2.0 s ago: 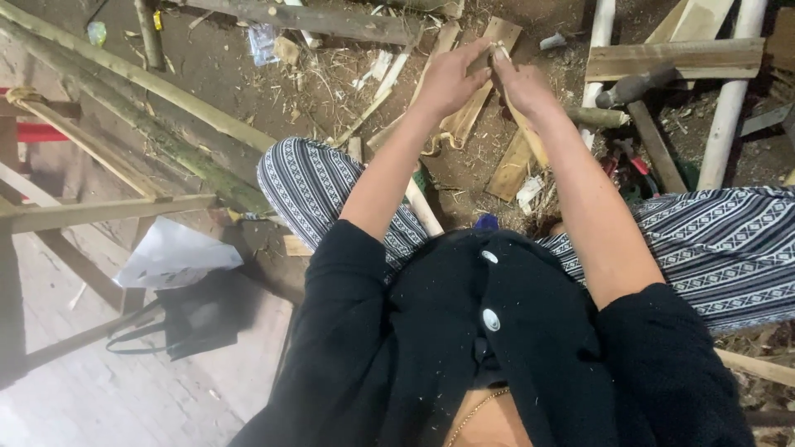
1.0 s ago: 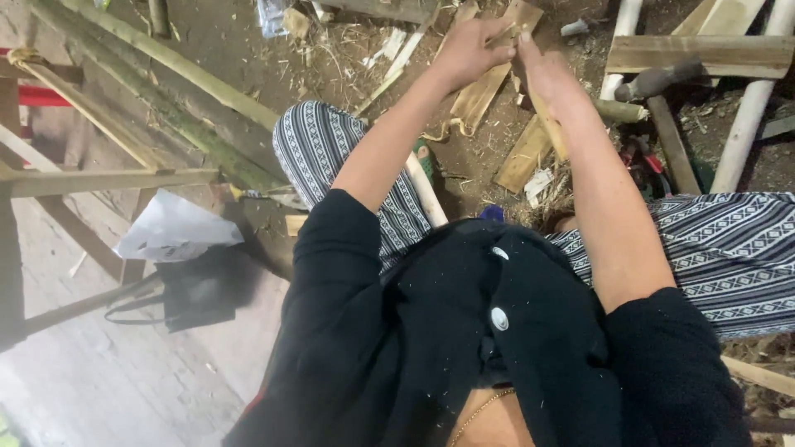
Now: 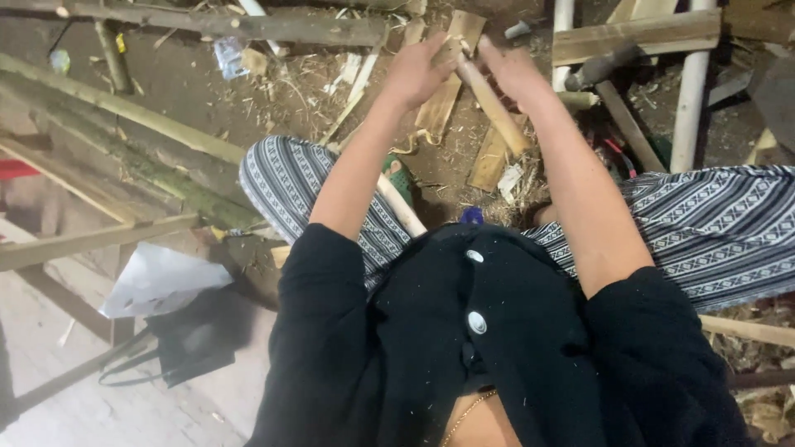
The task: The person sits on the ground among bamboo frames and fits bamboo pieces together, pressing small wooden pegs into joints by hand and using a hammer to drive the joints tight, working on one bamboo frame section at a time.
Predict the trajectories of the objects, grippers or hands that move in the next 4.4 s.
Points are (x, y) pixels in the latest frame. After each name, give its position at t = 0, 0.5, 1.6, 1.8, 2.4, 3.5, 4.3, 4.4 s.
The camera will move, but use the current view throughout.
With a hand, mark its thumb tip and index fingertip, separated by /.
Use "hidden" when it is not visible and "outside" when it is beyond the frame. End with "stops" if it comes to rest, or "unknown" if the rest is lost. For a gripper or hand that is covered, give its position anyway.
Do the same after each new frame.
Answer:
hammer with dark wooden handle: (615, 102) (611, 90) (493, 48) (493, 52) (511, 58) (492, 62) (567, 39) (606, 59)
left hand: (451, 63)/(441, 31) (450, 71)/(441, 38) (448, 79)/(453, 65) (449, 73)/(448, 70) (452, 73)/(452, 67) (459, 75)/(450, 57) (459, 75)/(448, 47) (458, 75)/(449, 56)
right hand: (485, 40)/(489, 74) (618, 115)/(620, 95) (498, 57)/(501, 55) (500, 58)/(504, 59) (512, 64)/(521, 65) (482, 91)/(502, 58) (555, 40)/(563, 29) (592, 37)/(602, 23)

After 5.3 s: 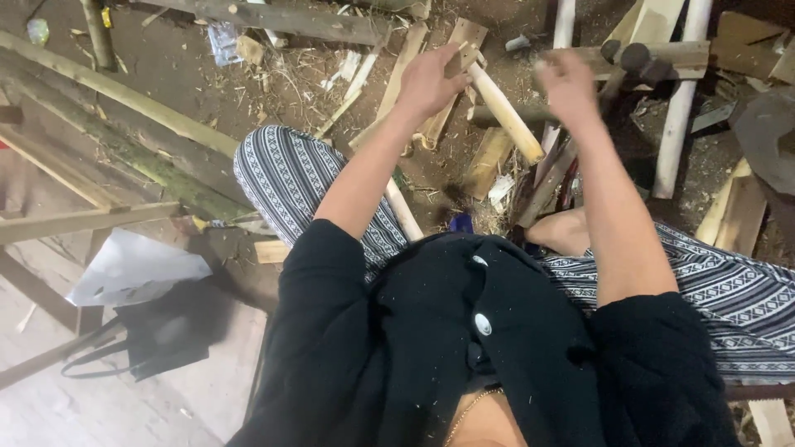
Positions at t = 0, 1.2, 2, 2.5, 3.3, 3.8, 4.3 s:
flat wooden slat with round leg attached: (374, 133) (373, 117) (399, 116) (429, 139) (413, 132) (424, 146) (428, 147)
peeled yellowish wooden leg with slat: (506, 114) (492, 119) (533, 81) (515, 83) (504, 108) (676, 249) (740, 194)
left hand: (464, 81)/(455, 51) (474, 72)/(473, 30) (394, 4)/(403, 13) (419, 41)/(435, 42) (433, 62)/(446, 58) (428, 60)/(446, 59) (447, 70)/(461, 76)
right hand: (541, 70)/(546, 53) (479, 87)/(490, 45) (532, 52)/(526, 22) (503, 74)/(520, 1) (492, 92)/(513, 24) (670, 315)/(641, 308) (781, 331)/(783, 326)

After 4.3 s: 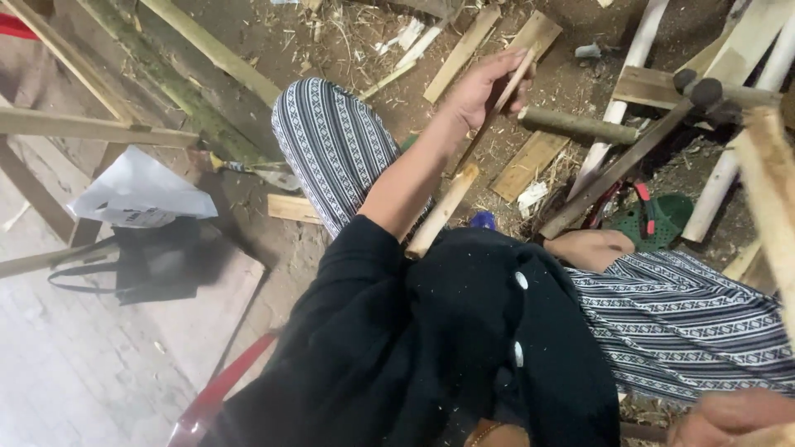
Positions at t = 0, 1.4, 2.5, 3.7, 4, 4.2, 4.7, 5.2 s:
flat wooden slat with round leg attached: (479, 134) (443, 132) (410, 107) stops
peeled yellowish wooden leg with slat: (773, 248) (549, 135) (539, 130) (548, 124) (548, 127) (547, 128) (549, 133) (546, 125)
left hand: (523, 55)/(535, 65) (534, 47)/(533, 51) (521, 59)/(524, 43) (522, 68)/(526, 42) (524, 69)/(528, 38) (523, 70)/(527, 40) (529, 74)/(531, 44) (522, 70)/(523, 37)
right hand: (778, 388)/(781, 384) (540, 93)/(562, 33) (527, 86)/(539, 33) (543, 51)/(533, 37) (544, 52)/(535, 39) (544, 52)/(536, 40) (551, 54)/(536, 42) (555, 53)/(540, 48)

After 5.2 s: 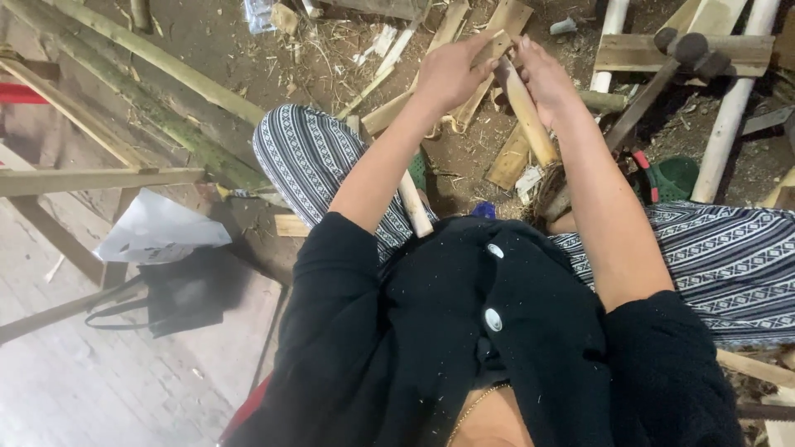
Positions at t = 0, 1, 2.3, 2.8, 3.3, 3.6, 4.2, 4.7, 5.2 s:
hammer with dark wooden handle: (646, 102) (646, 102) (646, 102) (643, 102) (664, 89) (618, 45) (549, 79) (550, 81) (562, 75)
left hand: (494, 62)/(491, 30) (494, 63)/(484, 33) (487, 67)/(483, 40) (487, 69)/(484, 39) (489, 70)/(484, 48) (485, 71)/(476, 67) (479, 75)/(482, 47) (482, 73)/(481, 64) (484, 70)/(487, 49)
right hand: (522, 40)/(509, 38) (529, 40)/(512, 42) (600, 57)/(605, 53) (627, 106)/(638, 104) (645, 72)/(664, 61) (602, 68)/(603, 46) (550, 97)/(553, 98) (551, 97)/(549, 98) (562, 87)/(556, 88)

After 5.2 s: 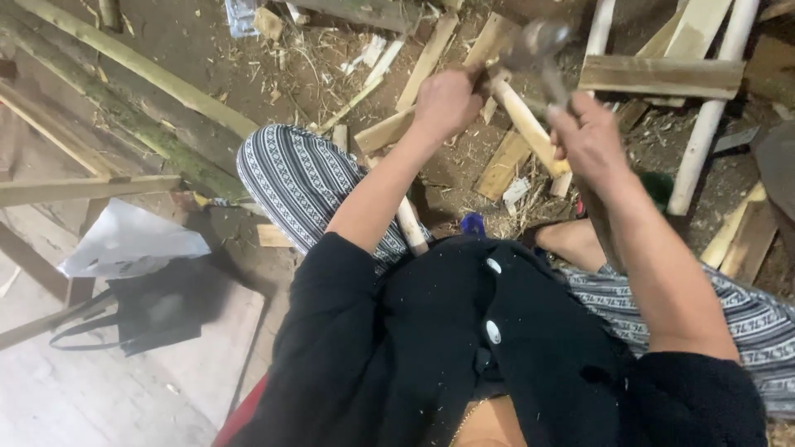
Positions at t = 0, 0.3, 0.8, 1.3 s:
hammer with dark wooden handle: (559, 97) (608, 86) (568, 90) (564, 92)
right hand: (556, 106)/(549, 107) (595, 86)/(592, 91) (555, 106)/(550, 103) (554, 107)/(549, 106)

